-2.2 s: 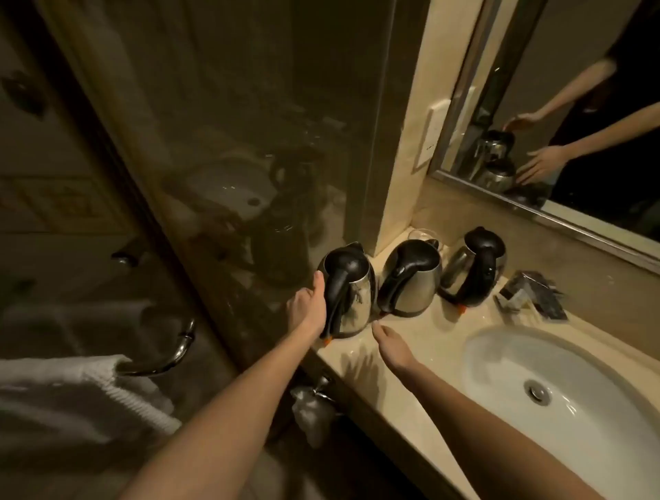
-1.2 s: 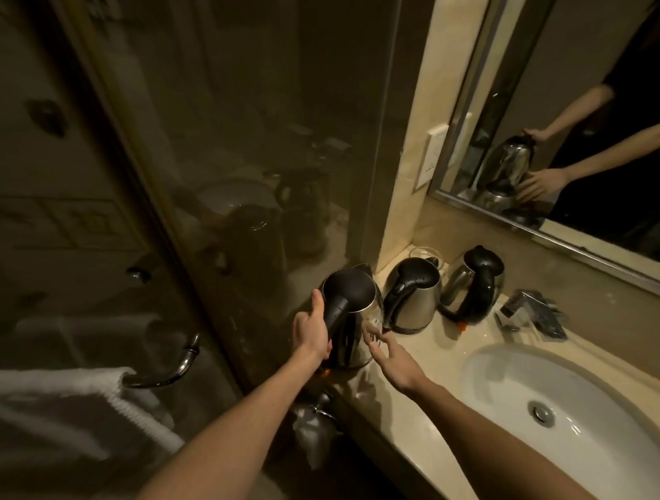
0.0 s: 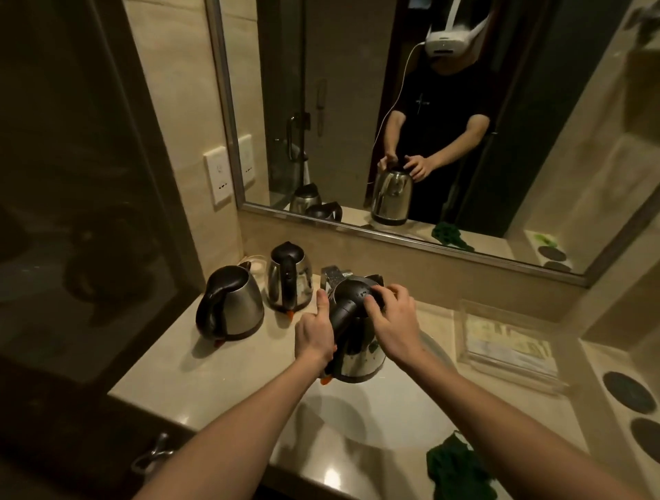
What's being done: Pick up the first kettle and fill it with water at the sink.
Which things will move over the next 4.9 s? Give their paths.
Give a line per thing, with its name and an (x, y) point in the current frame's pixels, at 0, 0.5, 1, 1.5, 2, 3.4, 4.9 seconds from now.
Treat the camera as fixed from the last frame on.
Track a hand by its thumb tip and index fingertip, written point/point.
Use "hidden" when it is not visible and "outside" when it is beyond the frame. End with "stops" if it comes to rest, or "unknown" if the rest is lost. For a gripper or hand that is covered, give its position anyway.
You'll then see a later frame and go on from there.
shiny steel kettle with black lid and handle: (355, 330) (350, 329) (344, 340) (342, 336) (342, 328) (341, 319) (343, 322)
left hand: (320, 288)/(338, 326) (315, 298)/(332, 335) (311, 301)/(321, 331) (311, 312)/(323, 338) (313, 308)/(322, 325) (312, 304)/(325, 328) (307, 295)/(321, 324)
right hand: (367, 296)/(371, 287) (347, 292)/(348, 296) (371, 266)/(377, 252) (357, 290)/(355, 290) (352, 277)/(351, 277) (359, 278)/(349, 293) (357, 275)/(352, 285)

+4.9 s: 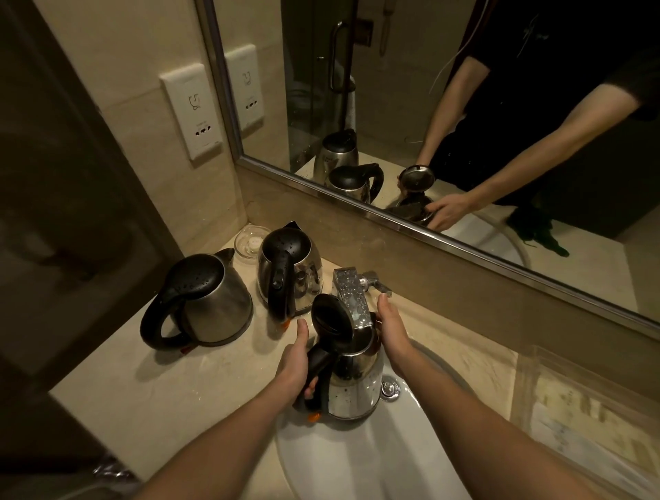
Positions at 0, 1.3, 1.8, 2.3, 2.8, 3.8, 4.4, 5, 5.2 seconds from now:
left hand: (302, 316)/(321, 348) (307, 319)/(328, 354) (309, 320)/(331, 364) (309, 320)/(327, 363) (308, 318)/(322, 352) (309, 319)/(325, 354) stops

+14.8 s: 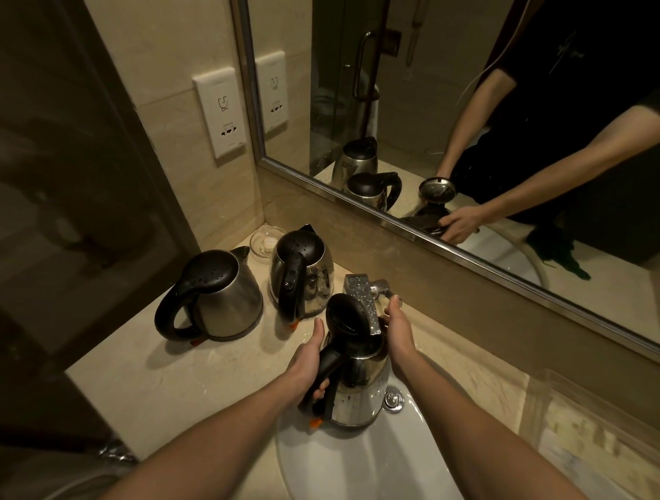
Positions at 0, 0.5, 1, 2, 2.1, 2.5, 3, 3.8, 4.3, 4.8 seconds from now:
left hand: (322, 319)/(340, 367) (323, 320)/(342, 368) (323, 321)/(342, 365) (323, 318)/(341, 364) (323, 318)/(341, 359) (326, 318)/(344, 363) (326, 317)/(343, 360) (325, 316)/(339, 356) (328, 315)/(342, 350) (325, 322)/(343, 356)
right hand: (395, 291)/(379, 302) (397, 292)/(382, 306) (397, 299)/(383, 309) (400, 292)/(382, 308) (402, 289)/(393, 304) (404, 290)/(395, 300) (404, 291)/(395, 300) (402, 291)/(395, 299) (403, 290)/(394, 300) (391, 296)/(392, 306)

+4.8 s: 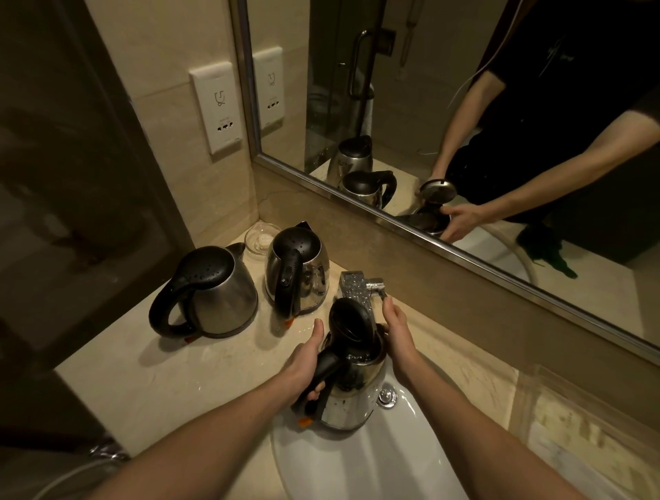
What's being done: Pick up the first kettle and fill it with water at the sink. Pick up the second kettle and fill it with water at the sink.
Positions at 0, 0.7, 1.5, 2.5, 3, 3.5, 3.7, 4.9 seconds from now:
shiny steel kettle with black lid and handle: (346, 375) (347, 420) (327, 409) (142, 437) (40, 412) (32, 353) (46, 344) (31, 349)
left hand: (321, 318)/(339, 352) (320, 351)/(330, 407) (294, 346)/(306, 395) (60, 377)/(116, 431) outside/(6, 420) outside/(33, 354) outside/(46, 348) (41, 246)/(54, 290)
right hand: (387, 293)/(387, 303) (376, 335)/(395, 311) (378, 324)/(372, 328) (187, 295)/(201, 299) (92, 276)/(134, 282) (68, 243)/(123, 259) (83, 243)/(128, 260) (177, 289)/(203, 280)

